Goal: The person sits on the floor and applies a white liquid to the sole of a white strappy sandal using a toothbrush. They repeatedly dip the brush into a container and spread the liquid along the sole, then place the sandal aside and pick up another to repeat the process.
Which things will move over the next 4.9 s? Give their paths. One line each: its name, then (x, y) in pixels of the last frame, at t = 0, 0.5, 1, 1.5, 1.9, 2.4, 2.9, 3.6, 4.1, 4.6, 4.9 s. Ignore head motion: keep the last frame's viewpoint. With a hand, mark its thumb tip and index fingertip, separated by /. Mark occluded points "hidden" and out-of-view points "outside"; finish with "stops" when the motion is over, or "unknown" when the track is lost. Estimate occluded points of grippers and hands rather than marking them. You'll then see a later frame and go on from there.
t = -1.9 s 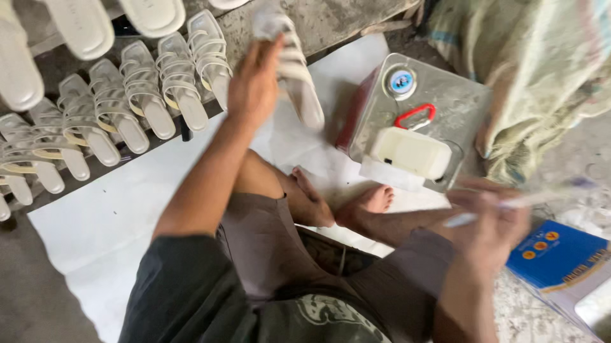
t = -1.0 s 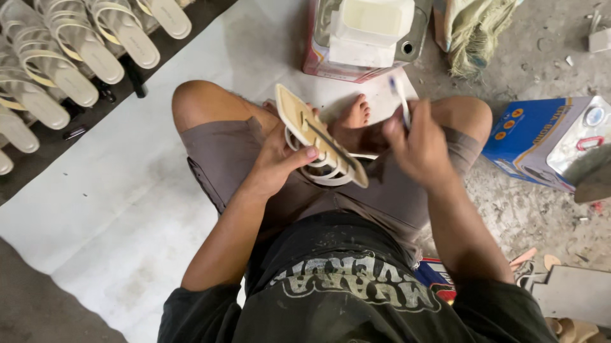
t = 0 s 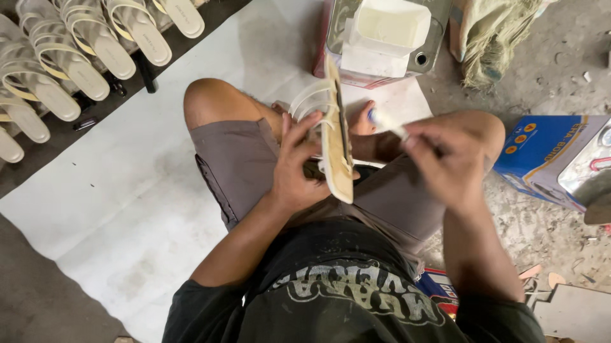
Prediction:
white and blue toothbrush: (406, 135) (381, 153) (382, 160) (381, 177) (386, 170) (394, 169) (416, 136) (425, 70) (388, 136) (388, 154) (391, 165)
white strappy sandal: (332, 129) (336, 125) (339, 125) (340, 126) (349, 135) (362, 155) (354, 150) (331, 154) (360, 153) (354, 170) (354, 178)
left hand: (356, 178)/(322, 132) (353, 179)/(342, 166) (355, 177)/(342, 168) (360, 180)/(339, 162) (361, 184)/(345, 155) (374, 202)/(354, 145) (336, 171)/(321, 114) (302, 152)/(304, 105) (360, 194)/(348, 128) (344, 184)/(337, 116) (336, 176)/(340, 113)
right hand: (412, 135)/(411, 123) (387, 157)/(389, 150) (389, 163)/(392, 157) (385, 180)/(386, 174) (390, 176)/(393, 169) (396, 173)/(401, 169) (418, 136)/(418, 131) (436, 74)/(435, 68) (391, 142)/(393, 134) (387, 158)/(392, 151) (392, 167)/(397, 160)

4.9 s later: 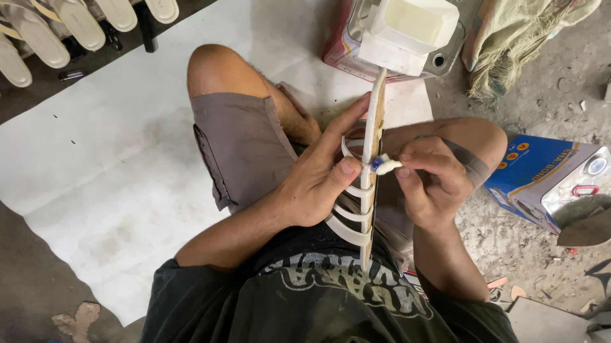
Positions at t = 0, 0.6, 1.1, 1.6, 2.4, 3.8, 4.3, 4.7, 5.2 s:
white and blue toothbrush: (401, 164) (409, 159) (405, 176) (403, 172) (406, 166) (394, 156) (393, 167) (401, 156) (440, 165)
white strappy sandal: (367, 171) (371, 166) (367, 174) (365, 168) (371, 186) (351, 148) (352, 147) (355, 152) (378, 97)
left hand: (351, 167)/(360, 102) (365, 172)/(364, 105) (351, 156)/(359, 99) (349, 155)/(356, 94) (347, 148)/(367, 102) (342, 167)/(323, 80) (346, 167)/(317, 83) (349, 172)/(324, 85) (314, 120)/(324, 94)
right hand: (401, 165)/(408, 159) (411, 162)/(420, 157) (409, 170)/(414, 166) (406, 170)/(412, 166) (416, 157)/(419, 154) (402, 152)/(402, 144) (399, 165)/(403, 162) (409, 162)/(415, 153) (392, 182)/(388, 158)

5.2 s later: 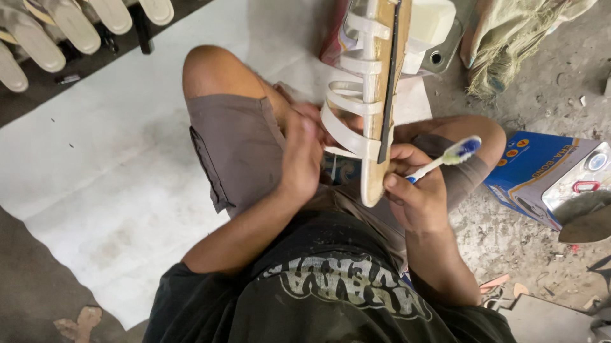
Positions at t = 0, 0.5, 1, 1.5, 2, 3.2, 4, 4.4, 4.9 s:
white and blue toothbrush: (437, 163) (403, 153) (391, 158) (442, 96) (445, 75) (377, 148) (381, 158) (374, 167) (418, 175)
white strappy sandal: (374, 95) (361, 91) (369, 103) (393, 121) (328, 103) (346, 93) (348, 95) (345, 98) (370, 105)
left hand: (310, 119)/(320, 94) (316, 143)/(365, 152) (332, 148)/(360, 178) (334, 146)/(384, 162) (300, 115)/(339, 121) (319, 121)/(349, 97) (324, 121)/(354, 127) (319, 120)/(353, 119) (354, 146)/(353, 123)
right hand: (390, 181)/(385, 156) (399, 158)/(405, 143) (393, 156)/(400, 153) (439, 114)/(444, 108) (436, 80)/(435, 72) (383, 148)/(383, 144) (385, 160)/(387, 154) (380, 165)/(383, 162) (395, 135)/(419, 139)

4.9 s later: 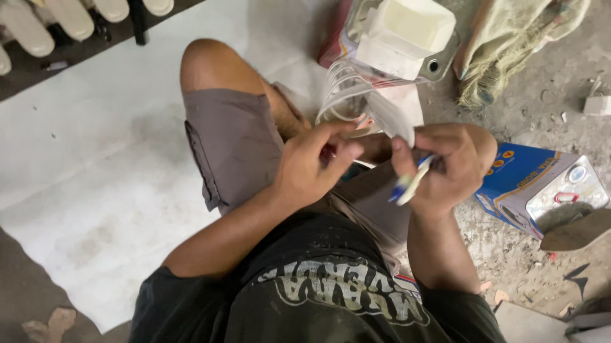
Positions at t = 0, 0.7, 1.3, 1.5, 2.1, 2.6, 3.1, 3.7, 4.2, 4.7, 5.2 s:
white and blue toothbrush: (418, 176) (432, 30) (386, 161) (380, 152) (390, 146) (418, 122) (410, 120) (402, 149) (399, 151) (448, 55) (443, 54)
white strappy sandal: (372, 105) (320, 112) (349, 112) (353, 115) (363, 142) (375, 146) (370, 162) (360, 163) (364, 157) (343, 163) (331, 145)
left hand: (356, 145)/(353, 122) (335, 133)/(309, 89) (347, 150)/(345, 141) (348, 155)/(349, 147) (363, 163)/(361, 128) (370, 158)/(377, 96) (371, 136)/(380, 68) (361, 124)/(365, 62) (363, 125)/(363, 65) (329, 115)/(343, 96) (316, 135)/(305, 87)
right hand: (396, 136)/(420, 140) (442, 30)/(441, 25) (393, 160)/(392, 148) (386, 158)/(386, 148) (395, 153)/(397, 144) (418, 132)/(422, 122) (413, 124)/(418, 117) (408, 145)/(412, 142) (404, 149)/(407, 144) (456, 74)/(454, 66) (461, 62)/(454, 53)

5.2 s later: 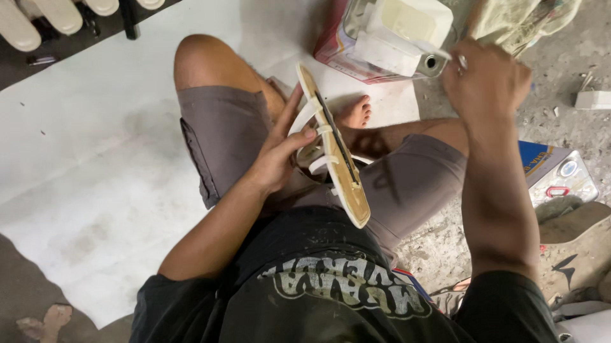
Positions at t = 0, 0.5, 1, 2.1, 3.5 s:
white and blue toothbrush: (441, 53) (386, 147) (392, 158) (391, 185) (547, 88)
white strappy sandal: (330, 145) (350, 145) (351, 148) (342, 139) (407, 136)
left hand: (316, 135)/(303, 86) (349, 157)/(319, 75) (351, 165)/(322, 79) (346, 159)/(313, 76) (351, 188)/(366, 151)
right hand: (459, 61)/(452, 53) (390, 154)/(392, 146) (402, 158)/(402, 152) (395, 182)/(398, 178) (490, 124)/(486, 132)

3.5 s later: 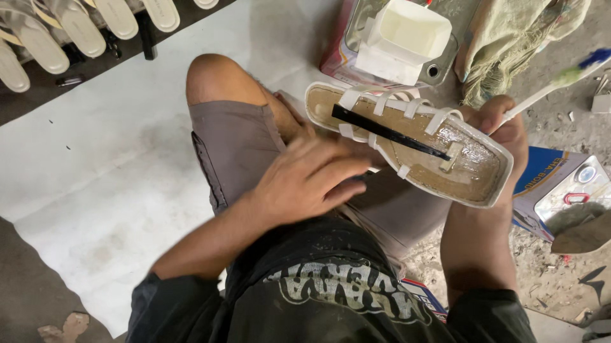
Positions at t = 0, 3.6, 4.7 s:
white and blue toothbrush: (544, 92) (482, 112) (404, 176)
white strappy sandal: (205, 3) outside (343, 148)
left hand: (354, 194)/(368, 158) outside (337, 177)/(319, 112)
right hand: (489, 129)/(487, 137) (513, 101)/(502, 93) (360, 206)/(385, 187)

